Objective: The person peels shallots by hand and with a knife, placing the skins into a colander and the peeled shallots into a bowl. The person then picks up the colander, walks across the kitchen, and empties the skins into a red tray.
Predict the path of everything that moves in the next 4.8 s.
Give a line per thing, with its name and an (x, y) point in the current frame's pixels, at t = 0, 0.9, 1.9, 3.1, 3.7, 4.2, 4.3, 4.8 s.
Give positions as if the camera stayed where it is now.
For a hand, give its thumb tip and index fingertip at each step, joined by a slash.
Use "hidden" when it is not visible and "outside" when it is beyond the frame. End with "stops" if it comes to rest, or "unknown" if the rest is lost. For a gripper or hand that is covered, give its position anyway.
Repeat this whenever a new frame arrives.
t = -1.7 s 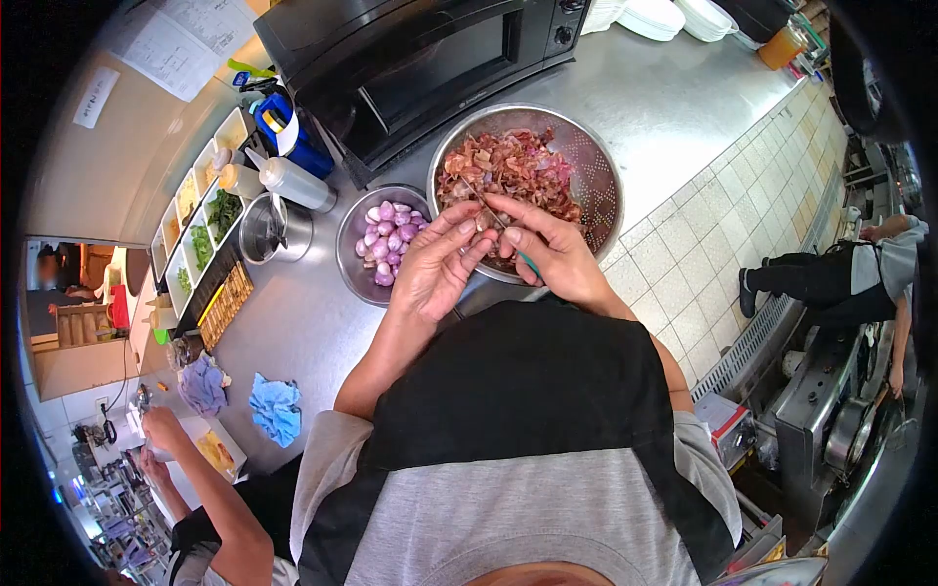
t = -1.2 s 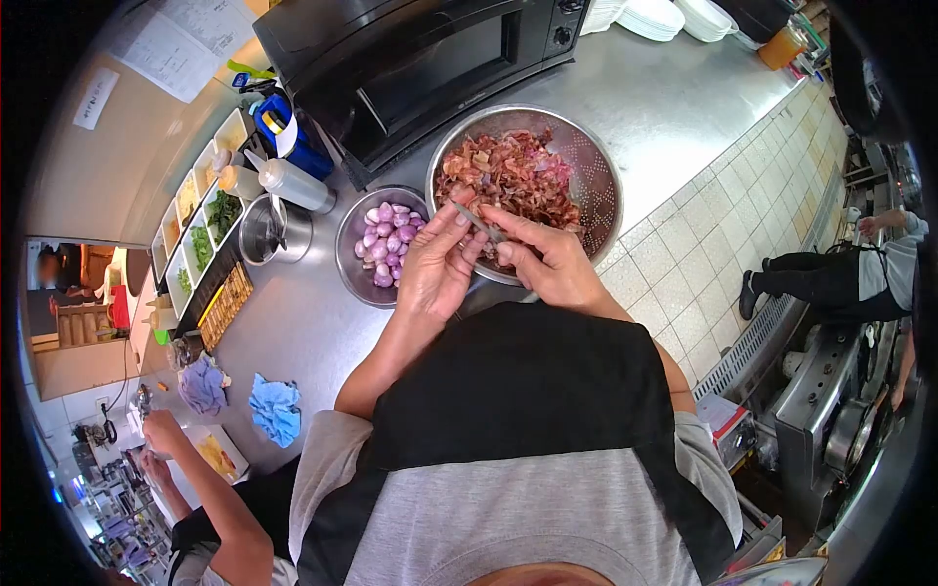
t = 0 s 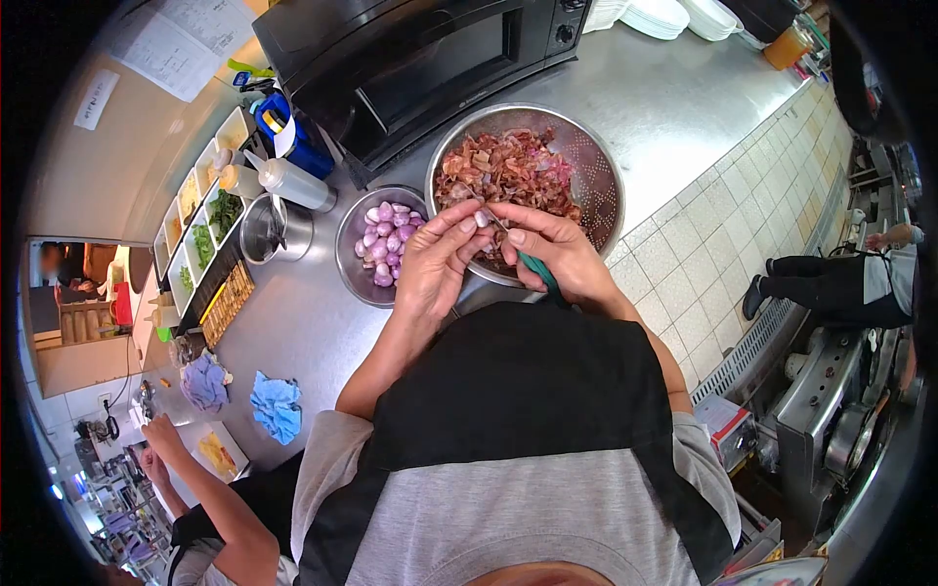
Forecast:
green-handled paring knife: (523, 253) (508, 246) (531, 243) (503, 254) (522, 261) (526, 257) (530, 250) (514, 262)
small purple shallot: (481, 220) (476, 223) (469, 223) (469, 227) (470, 228) (426, 235) hidden hidden
small pale purple shallot: hidden hidden hidden hidden hidden hidden (396, 231) (442, 220)
left hand: (466, 223)/(474, 205) (467, 224)/(468, 209) (456, 228)/(464, 209) (453, 225)/(461, 207) (457, 236)/(461, 210) (429, 235)/(428, 209) (397, 230)/(392, 203) (447, 230)/(446, 176)
right hand: (512, 239)/(490, 211) (505, 243)/(490, 210) (523, 224)/(507, 198) (501, 254)/(480, 216) (511, 242)/(489, 214) (512, 240)/(490, 211) (521, 233)/(501, 209) (508, 251)/(484, 219)

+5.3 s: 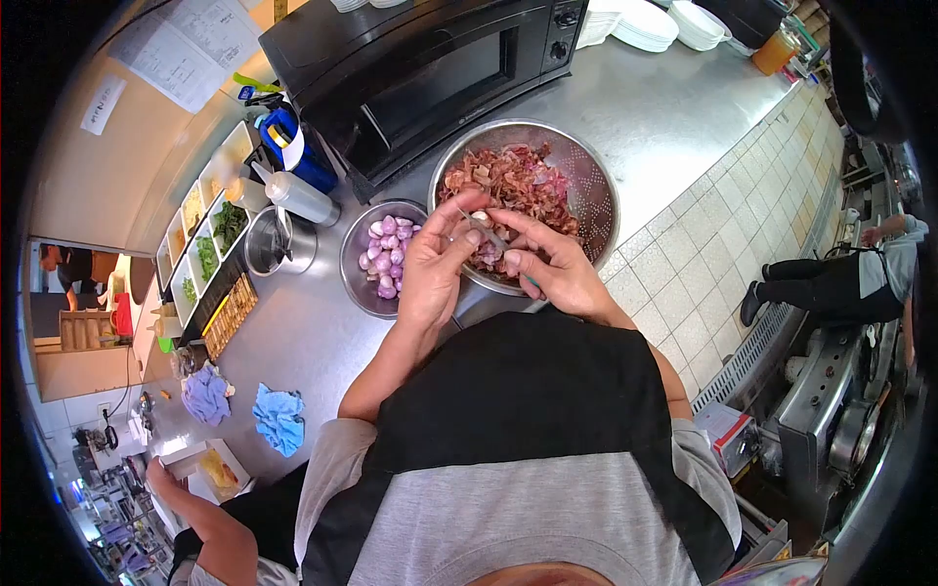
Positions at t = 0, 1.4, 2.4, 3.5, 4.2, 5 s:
green-handled paring knife: (511, 256) (510, 260) (521, 271) (518, 277) (518, 276) (518, 266)
left hand: (480, 234)/(477, 193) (466, 242)/(472, 219) (465, 242)/(473, 213) (471, 246)/(468, 218) (460, 238)/(467, 215) (457, 239)/(466, 214)

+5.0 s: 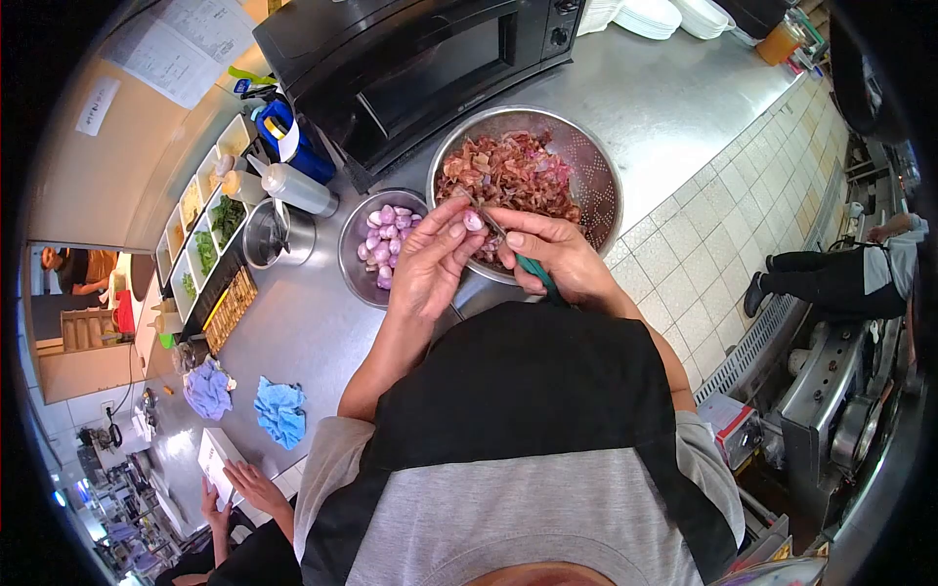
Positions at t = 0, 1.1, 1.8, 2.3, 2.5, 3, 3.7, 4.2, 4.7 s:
green-handled paring knife: (519, 255) (528, 251) (575, 240) (633, 261) (635, 262) (633, 263) (609, 246) (622, 255) (610, 247)
small pale purple shallot: (472, 221) (472, 217) (407, 227) hidden hidden hidden hidden hidden hidden
left hand: (456, 228)/(464, 202) (462, 223)/(468, 199) (408, 225)/(404, 200) (564, 204)/(574, 191) (559, 208)/(568, 194) (552, 225)/(565, 214) (551, 239)/(571, 222) (551, 192)/(584, 177) (549, 208)/(554, 200)
right hand: (512, 240)/(488, 213) (523, 229)/(500, 205) (567, 215)/(550, 186) (633, 237)/(621, 218) (634, 239)/(622, 219) (632, 242)/(624, 213) (611, 245)/(602, 219) (623, 239)/(614, 209) (608, 228)/(598, 197)

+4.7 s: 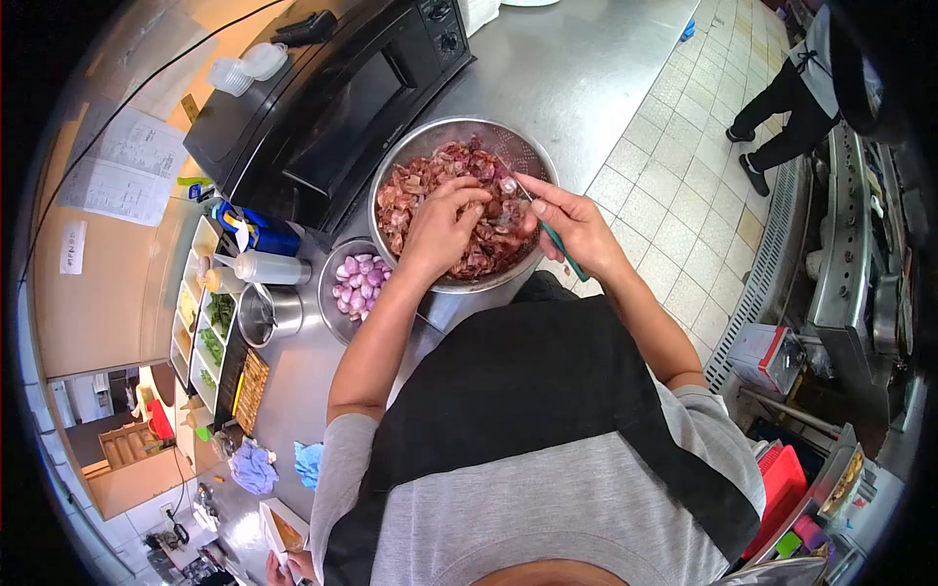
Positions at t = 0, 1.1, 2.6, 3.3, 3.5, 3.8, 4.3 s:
green-handled paring knife: (545, 224) (509, 231) (491, 259) (471, 249) (488, 254) (496, 237) (484, 259)
purple shallot: hidden (471, 220) (453, 238) (444, 236) stops
left hand: (479, 209)/(482, 200) (466, 224)/(466, 201) (439, 244)/(449, 218) (432, 240)/(434, 220) (432, 244)/(433, 221) (433, 246)/(436, 219) (434, 246)/(433, 229)
right hand: (535, 207)/(517, 181) (508, 235)/(487, 201) (479, 242)/(462, 226) (473, 255)/(453, 220) (479, 245)/(458, 215) (487, 227)/(468, 201) (475, 254)/(456, 224)

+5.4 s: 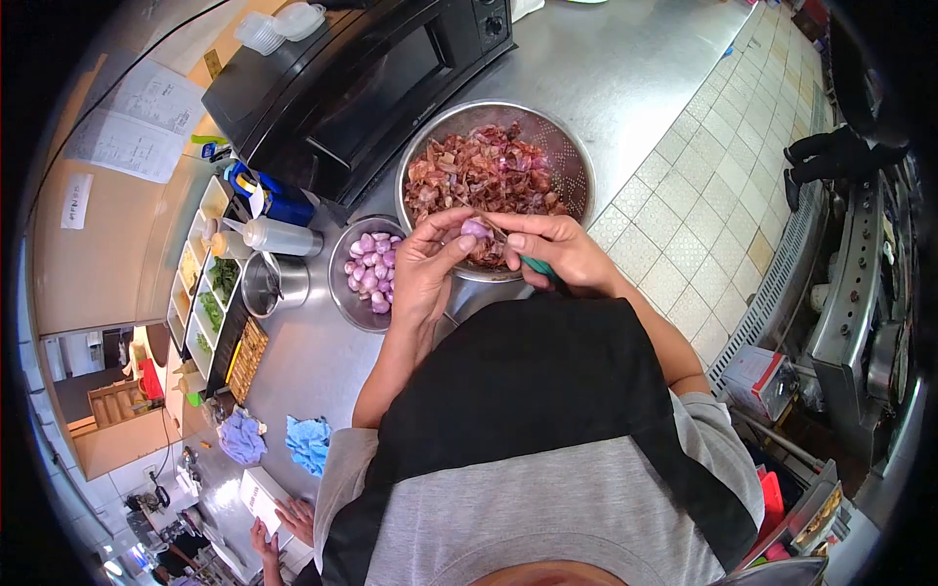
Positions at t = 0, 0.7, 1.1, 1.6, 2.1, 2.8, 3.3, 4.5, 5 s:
green-handled paring knife: (520, 256) (516, 255) (510, 253) (524, 250) (501, 244) (512, 251) (606, 231) (517, 252) (510, 245)
purple shallot: (473, 230) (473, 233) (472, 235) (464, 233) (448, 225) (444, 233) hidden hidden hidden
left hand: (469, 239)/(466, 212) (465, 241)/(460, 207) (468, 242)/(469, 214) (458, 236)/(462, 210) (446, 236)/(443, 209) (441, 248)/(434, 218) (482, 208)/(492, 191) (465, 225)/(474, 202) (470, 233)/(476, 218)
right hand: (511, 244)/(487, 219) (508, 241)/(484, 218) (503, 247)/(481, 219) (509, 238)/(487, 211) (501, 244)/(482, 210) (504, 238)/(478, 214) (602, 206)/(586, 176) (515, 248)/(494, 210) (511, 247)/(498, 222)

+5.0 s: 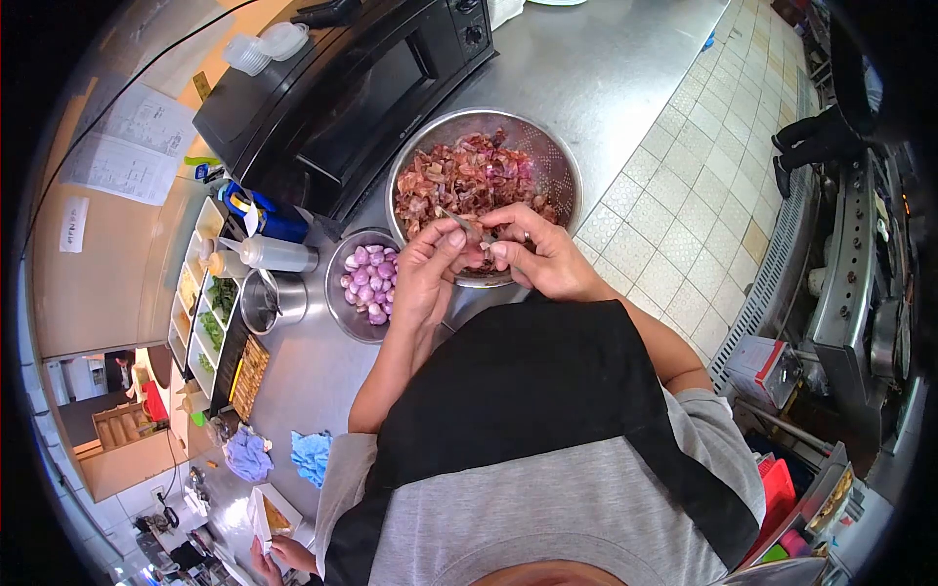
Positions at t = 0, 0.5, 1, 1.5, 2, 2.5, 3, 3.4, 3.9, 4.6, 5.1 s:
plump purple shallot: (471, 233) (472, 229) (462, 235) (456, 237) (450, 236) (462, 241) stops
left hand: (459, 240)/(464, 224) (451, 235)/(463, 211) (447, 239)/(459, 218) (444, 242)/(453, 221) (448, 245)/(451, 222) (460, 250)/(456, 229) (459, 253)/(458, 224) (455, 256)/(454, 227) (446, 249)/(451, 219) (448, 245)/(452, 222) (443, 244)/(447, 215)
right hand: (499, 251)/(486, 226) (502, 240)/(482, 223) (506, 233)/(489, 202) (492, 255)/(469, 221) (502, 242)/(482, 210) (490, 252)/(474, 227) (500, 247)/(477, 214) (496, 257)/(471, 232) (505, 239)/(480, 219) (497, 250)/(472, 226) (502, 240)/(479, 218)

